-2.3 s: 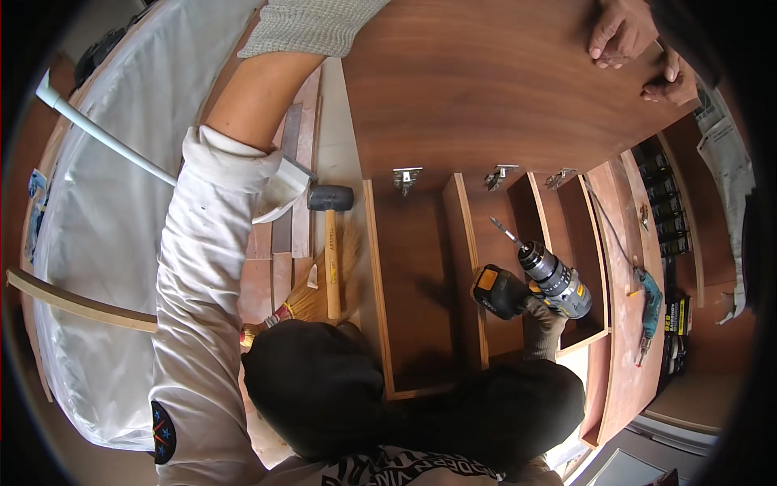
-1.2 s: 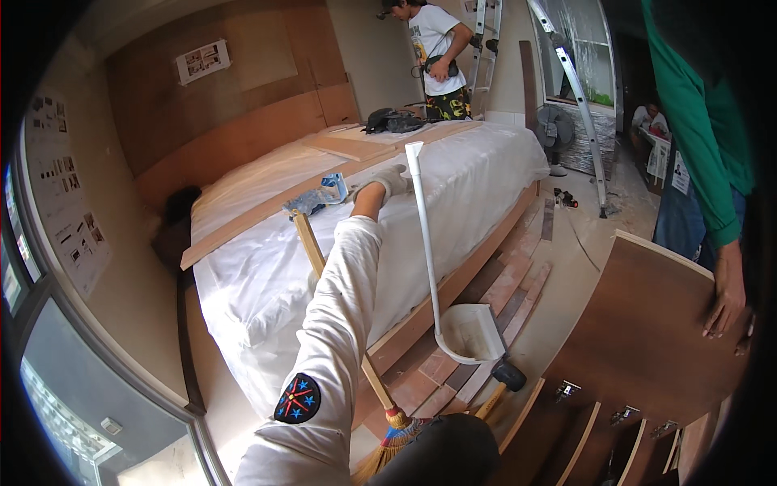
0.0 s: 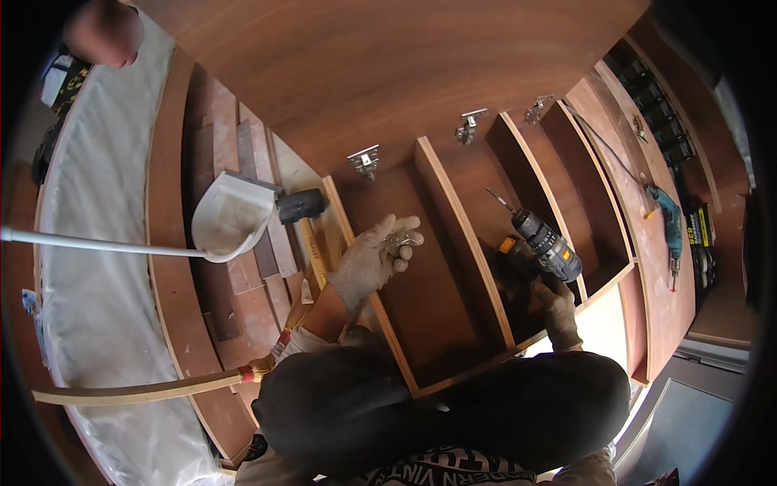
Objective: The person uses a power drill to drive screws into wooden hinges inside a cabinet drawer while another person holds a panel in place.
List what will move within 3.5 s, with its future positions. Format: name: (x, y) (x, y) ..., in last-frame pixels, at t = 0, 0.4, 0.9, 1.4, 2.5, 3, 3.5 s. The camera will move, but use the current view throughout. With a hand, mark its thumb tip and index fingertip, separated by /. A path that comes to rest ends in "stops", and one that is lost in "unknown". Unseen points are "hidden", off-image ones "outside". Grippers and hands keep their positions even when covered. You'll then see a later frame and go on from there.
small clear bag of screws: (398, 242) (443, 267) (458, 266) (459, 271) (442, 274) (415, 283) hidden
left hand: (392, 220)/(414, 223) (435, 269)/(450, 260) (442, 252)/(445, 256) (440, 284)/(432, 278) (428, 283)/(428, 278) (402, 277)/(399, 273) (440, 267)/(432, 260)
right hand: (539, 285)/(536, 281) (480, 283)/(477, 253) (475, 263)/(465, 260) (466, 273)/(465, 270) (457, 260)/(453, 266) (501, 274)/(496, 263) (522, 288)/(527, 253)

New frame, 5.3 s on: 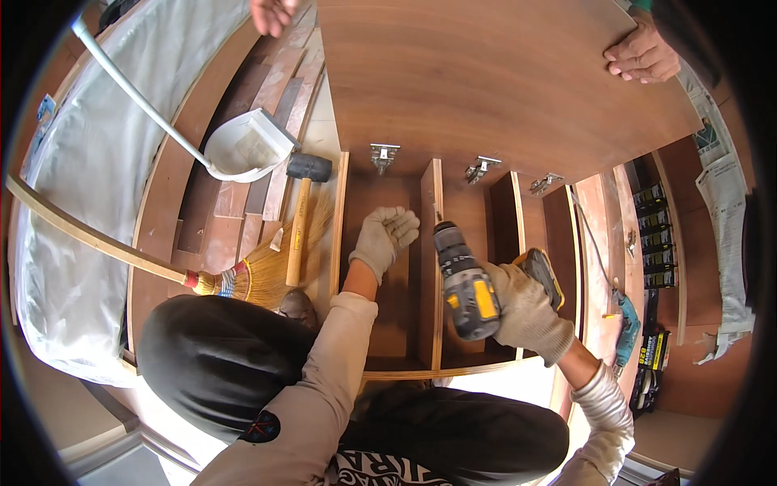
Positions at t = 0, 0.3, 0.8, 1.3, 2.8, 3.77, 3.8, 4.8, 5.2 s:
grey and yellow cordless drill: (466, 284) (431, 280) (425, 279) (404, 270) (392, 232) stops
small metal screw: hidden (404, 209) (400, 210) (396, 201) (390, 176) (391, 171) stops
left hand: (392, 211)/(400, 212) (385, 191)/(393, 192) (388, 193)/(394, 195) (395, 188)/(400, 191) (390, 175)/(395, 171) (367, 257)/(383, 248) (365, 256)/(380, 246) (365, 240)/(383, 234) (365, 239)/(383, 234)
right hand: (485, 307)/(482, 267) (460, 293)/(453, 259) (453, 292)/(447, 256) (440, 285)/(441, 263) (427, 247)/(426, 231) (421, 245)/(424, 230) stops

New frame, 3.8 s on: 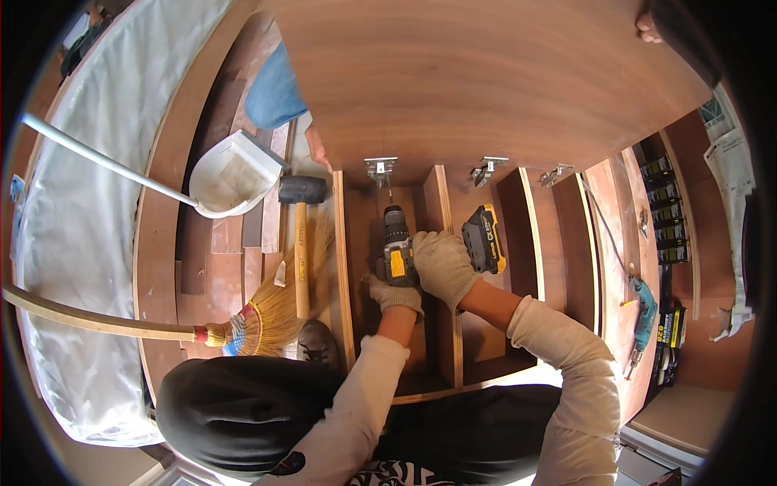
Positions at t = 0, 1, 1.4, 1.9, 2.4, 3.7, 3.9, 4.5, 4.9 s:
grey and yellow cordless drill: (399, 253) (399, 253) (398, 251) (401, 251) (400, 244) (398, 243) (398, 243) (399, 239) (397, 236)
left hand: (376, 272)/(390, 259) (374, 258)/(391, 249) (374, 256)/(392, 248) (387, 238)/(381, 238) (413, 247)/(393, 231) (395, 249)/(381, 233) stops

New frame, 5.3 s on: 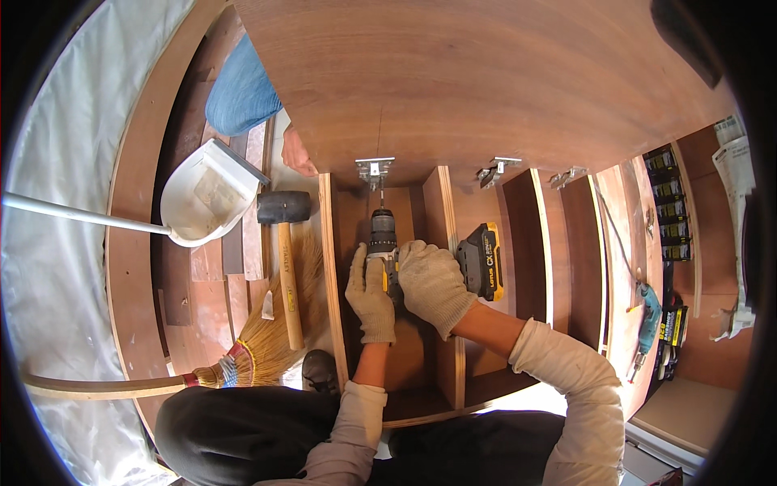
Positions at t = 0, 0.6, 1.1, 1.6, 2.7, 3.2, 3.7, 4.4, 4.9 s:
grey and yellow cordless drill: (385, 255) (388, 255) (466, 273) (461, 312) (445, 306) (441, 339) (433, 333) (408, 307) (386, 271)
small metal screw: hidden hidden hidden hidden hidden hidden (377, 231) (371, 207) (378, 187)
left hand: (376, 259)/(367, 245) (376, 254)/(369, 242) (382, 300)/(378, 294) (397, 307)/(391, 301) (393, 307)/(393, 310) (363, 216)/(371, 214) (365, 221)/(372, 219) (363, 199)/(370, 200) (366, 185)/(375, 180)
right hand: (416, 277)/(418, 257) (419, 273)/(419, 254) (495, 299)/(500, 270) (494, 331)/(491, 293) (475, 329)/(473, 286) (472, 347)/(460, 311) (462, 341)/(453, 302) (448, 318)/(438, 289) (418, 291)/(417, 259)

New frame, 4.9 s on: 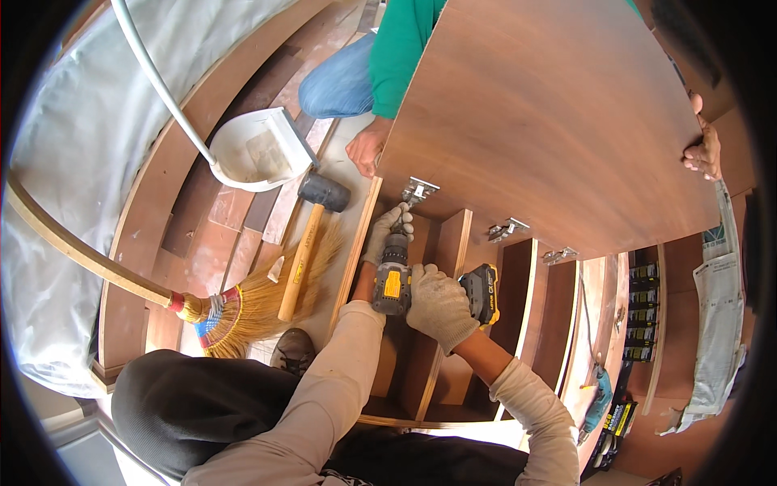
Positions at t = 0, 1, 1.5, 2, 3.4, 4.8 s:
grey and yellow cordless drill: (392, 277) (386, 269) (386, 271) (385, 272) (388, 262) (652, 338)
left hand: (395, 205)/(404, 204) (393, 204)/(405, 202) (356, 264)/(375, 251) (354, 275)/(371, 266) (362, 261)/(377, 255) (387, 253)/(381, 252)
right hand: (414, 303)/(422, 276) (411, 289)/(417, 270) (415, 289)/(420, 270) (411, 291)/(415, 274) (415, 280)/(419, 267) (640, 377)/(639, 332)

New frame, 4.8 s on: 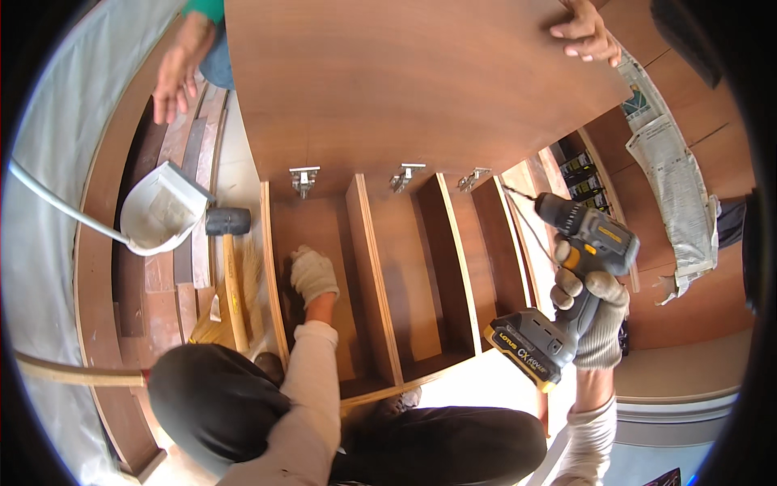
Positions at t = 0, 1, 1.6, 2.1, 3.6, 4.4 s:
grey and yellow cordless drill: (592, 233) (473, 288) (478, 288) (437, 265) (420, 239) (417, 240)
small metal screw: hidden (422, 223) (418, 227) (399, 209) (400, 185) (409, 186)
left hand: (313, 250)/(308, 251) (414, 205)/(421, 205) (407, 216)/(416, 215) (398, 198)/(403, 199) (397, 188)/(405, 186) (432, 270)/(420, 260)
right hand: (594, 277)/(576, 232) (490, 301)/(481, 254) (492, 290)/(481, 255) (462, 267)/(454, 243) (444, 244)/(439, 226) (444, 245)/(440, 222)

